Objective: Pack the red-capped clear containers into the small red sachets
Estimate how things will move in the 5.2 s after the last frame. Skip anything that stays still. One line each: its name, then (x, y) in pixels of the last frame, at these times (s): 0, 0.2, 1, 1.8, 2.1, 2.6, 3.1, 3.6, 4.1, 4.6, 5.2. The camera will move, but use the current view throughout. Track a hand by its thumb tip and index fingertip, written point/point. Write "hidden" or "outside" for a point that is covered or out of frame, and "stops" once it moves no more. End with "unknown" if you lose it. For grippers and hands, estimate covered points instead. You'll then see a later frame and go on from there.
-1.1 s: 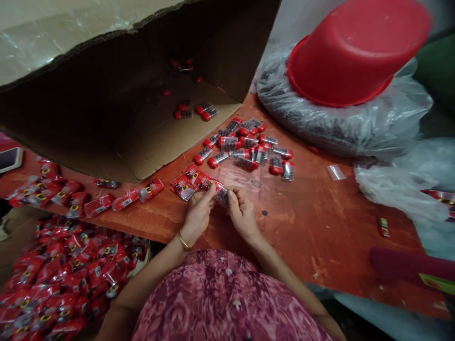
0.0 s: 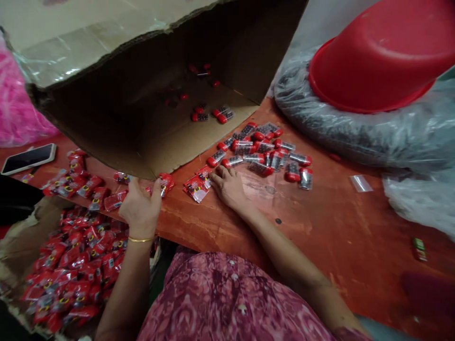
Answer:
small red sachet: hidden hidden (212, 178) (219, 166) (215, 176) (205, 167) (216, 179) (224, 186) (224, 191) (229, 190) (224, 180)
red-capped clear container: (232, 161) (232, 161) (232, 161) (232, 161) (232, 161) (230, 161) (248, 181) (242, 206) (240, 211) (244, 204) (246, 202)
red-capped clear container: (262, 169) (262, 169) (262, 169) (262, 169) (262, 169) (264, 175) (265, 183) (265, 187) stops
left hand: (158, 182)/(140, 182) (170, 185)/(153, 182) (214, 180)/(210, 178) (209, 169)/(203, 169) (207, 172)/(208, 175) (207, 167)/(204, 176) (216, 172)/(216, 180) (227, 177)/(225, 187) (229, 178)/(225, 192) (234, 186)/(230, 191) (226, 178)/(225, 188)
right hand: (211, 181)/(209, 173) (216, 185)/(212, 181) (220, 184)/(213, 181) (225, 168)/(225, 172) (218, 174)/(219, 180) (229, 162)/(230, 156) (242, 186)/(244, 182) (240, 211)/(236, 208) (237, 218)/(232, 212) (240, 211)/(237, 204) (243, 206)/(243, 198)

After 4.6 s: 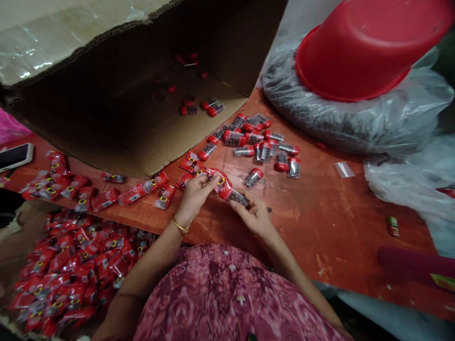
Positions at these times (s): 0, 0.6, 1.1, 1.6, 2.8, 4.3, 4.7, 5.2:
small red sachet: (219, 182) (214, 173) (225, 180) (220, 181) (219, 176) (129, 202) stops
red-capped clear container: (234, 195) (236, 193) (244, 181) (243, 198) (234, 188) hidden hidden hidden
small red sachet: hidden hidden hidden hidden hidden hidden (186, 167) (173, 182)
left hand: (223, 178)/(220, 183) (215, 170)/(216, 181) (231, 180)/(229, 186) (223, 172)/(219, 180) (231, 181)/(228, 181) (173, 189)/(168, 192) (197, 188)/(196, 184) (175, 187)/(183, 178)
right hand: (231, 202)/(228, 196) (233, 197)/(234, 189) (232, 186)/(240, 181) (248, 207)/(243, 193) (233, 195)/(236, 178) (232, 180)/(232, 173) (203, 184)/(204, 169) (208, 174)/(210, 165)

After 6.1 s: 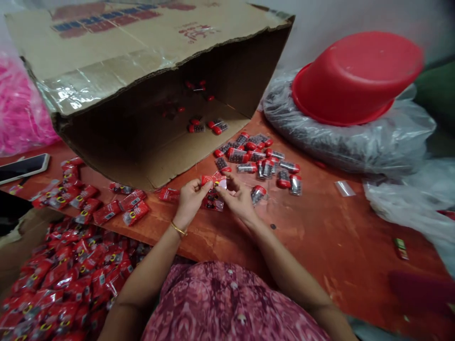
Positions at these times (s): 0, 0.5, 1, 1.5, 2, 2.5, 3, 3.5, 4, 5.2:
red-capped clear container: (258, 194) (258, 194) (258, 194) (262, 196) (263, 212) (256, 220) (252, 221) (247, 210) (240, 209) hidden
small red sachet: (213, 182) (230, 184) (234, 184) (229, 190) (237, 195) (234, 198) (233, 203) (237, 193) (229, 196) (173, 193)
red-capped clear container: (296, 185) (296, 185) (296, 185) (296, 185) (296, 185) (296, 185) (296, 185) (296, 185) (296, 185) (295, 197)
left hand: (214, 182)/(213, 183) (225, 193)/(217, 197) (238, 194)/(232, 197) (236, 187)/(228, 195) (242, 191)/(234, 200) (241, 194)/(236, 202) (243, 200)/(240, 205) (251, 198)/(243, 200) (248, 198)/(242, 198) (202, 201)/(210, 202)
right hand: (217, 186)/(219, 176) (240, 182)/(236, 186) (247, 182)/(241, 187) (250, 194)/(267, 187) (274, 213)/(264, 216) (263, 219)/(255, 225) (258, 218)/(253, 225) (257, 213)/(245, 212) (248, 208)/(238, 210) (292, 201)/(297, 190)

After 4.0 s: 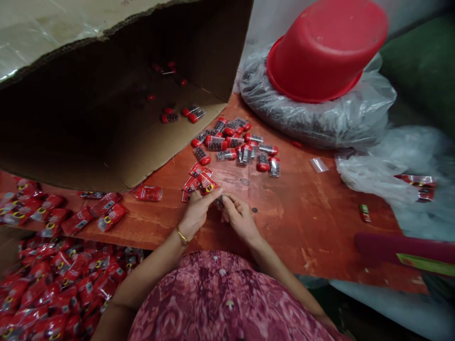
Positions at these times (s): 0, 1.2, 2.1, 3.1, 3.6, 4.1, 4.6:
small red sachet: (208, 188) (152, 192) stops
red-capped clear container: (274, 167) (274, 180) (275, 182) (280, 181) (280, 181) (279, 178) (256, 200)
small red sachet: hidden hidden hidden (217, 187) (224, 210) stops
left hand: (224, 188)/(220, 188) (179, 197)/(188, 197) (208, 183)/(209, 183) (220, 183)/(216, 185) (231, 186)/(226, 176) (228, 175)/(222, 177) (227, 179)/(227, 180)
right hand: (224, 198)/(217, 201) (272, 184)/(276, 173) (272, 183)/(273, 175) (235, 174)/(230, 179) (245, 173)/(238, 177) (277, 178)/(281, 180) (253, 201)/(255, 201)

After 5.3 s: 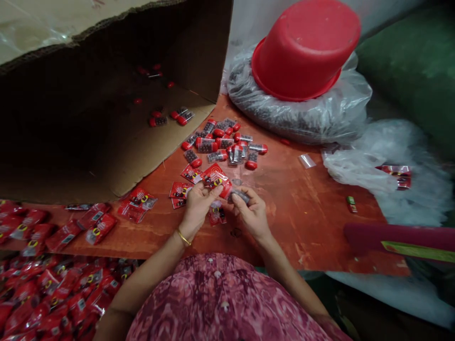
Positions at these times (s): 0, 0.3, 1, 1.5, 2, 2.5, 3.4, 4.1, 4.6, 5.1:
red-capped clear container: (235, 194) (226, 195) hidden hidden hidden hidden hidden hidden hidden hidden
small red sachet: (216, 179) (206, 183) (195, 189) (125, 210) stops
small red sachet: (217, 214) (217, 214) (217, 214) (217, 214) (215, 206) (221, 196) (215, 188) (213, 190) (218, 201) (215, 186)
red-capped clear container: (252, 161) (252, 161) (252, 161) (251, 163) (251, 167) (253, 166) (253, 166) (242, 205) (237, 211) (227, 200)
right hand: (232, 194)/(232, 193) (222, 194)/(221, 193) (199, 205)/(212, 205) (256, 171)/(249, 160) (252, 178)/(245, 171) (225, 190)/(222, 193) (239, 178)/(230, 182) (246, 203)/(241, 204) (238, 208)/(236, 212) (232, 200)/(227, 202)

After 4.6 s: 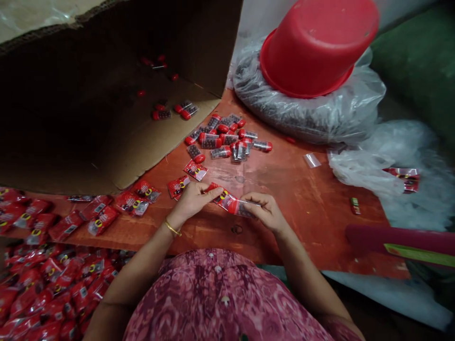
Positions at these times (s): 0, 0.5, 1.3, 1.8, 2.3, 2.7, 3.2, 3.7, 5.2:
small red sachet: (221, 197) (218, 182) (206, 182) (206, 180) (205, 181) (206, 184) (140, 192) (119, 204) (136, 213)
red-capped clear container: (240, 207) (231, 197) (217, 199) (219, 196) hidden hidden hidden hidden hidden
red-capped clear container: hidden hidden hidden hidden hidden (231, 153) (236, 152) (235, 162) (237, 163)
small red sachet: hidden hidden (180, 187) (180, 187) (180, 187) (180, 187) (180, 187) (180, 187) (194, 181)
left hand: (223, 190)/(220, 197) (231, 190)/(223, 188) (226, 188)/(224, 189) (223, 187)/(222, 190) (221, 186)/(223, 196) (216, 187)/(217, 198) (146, 191)/(150, 193) (126, 208)/(117, 212) (201, 187)/(200, 195)
right hand: (242, 205)/(239, 209) (235, 197)/(230, 198) (222, 195)/(218, 198) (220, 199)/(217, 196) (217, 197)/(214, 196) (211, 197)/(221, 198) (230, 160)/(234, 151) (231, 170)/(230, 163) (206, 174)/(205, 184)

